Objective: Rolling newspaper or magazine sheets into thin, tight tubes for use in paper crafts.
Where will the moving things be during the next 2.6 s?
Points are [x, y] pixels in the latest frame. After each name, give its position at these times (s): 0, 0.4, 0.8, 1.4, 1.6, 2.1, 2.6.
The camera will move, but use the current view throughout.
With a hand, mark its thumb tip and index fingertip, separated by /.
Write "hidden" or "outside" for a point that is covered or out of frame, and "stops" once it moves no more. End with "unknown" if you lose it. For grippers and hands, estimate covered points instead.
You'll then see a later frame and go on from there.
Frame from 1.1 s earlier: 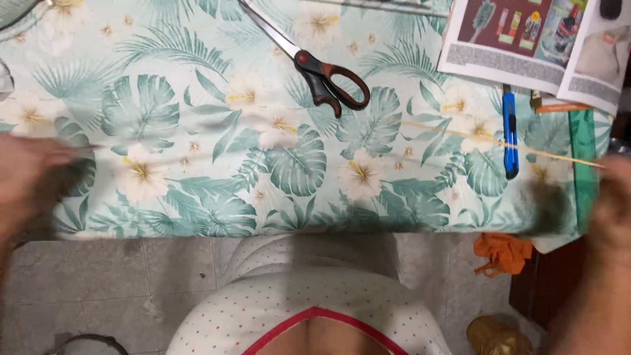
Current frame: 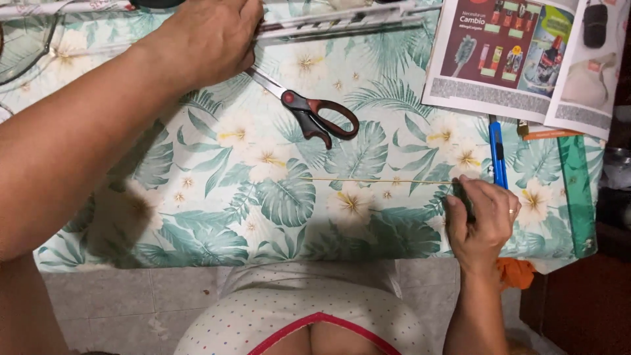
bundle of rolled paper tubes: [281, 29] [256, 50] [289, 183] [338, 178] [353, 163] [374, 171] [389, 163]
left hand: [250, 44]/[247, 18] [226, 61]/[235, 47] [243, 186]/[263, 173] [157, 175]/[145, 150] [121, 196]/[90, 155] [130, 175]/[184, 152] [158, 191]/[164, 153]
right hand: [453, 193]/[462, 181] [462, 198]/[474, 185] [355, 243]/[359, 145] [386, 191]/[387, 173] [409, 181]/[411, 163] [395, 175]/[396, 158] [404, 159]/[389, 141]

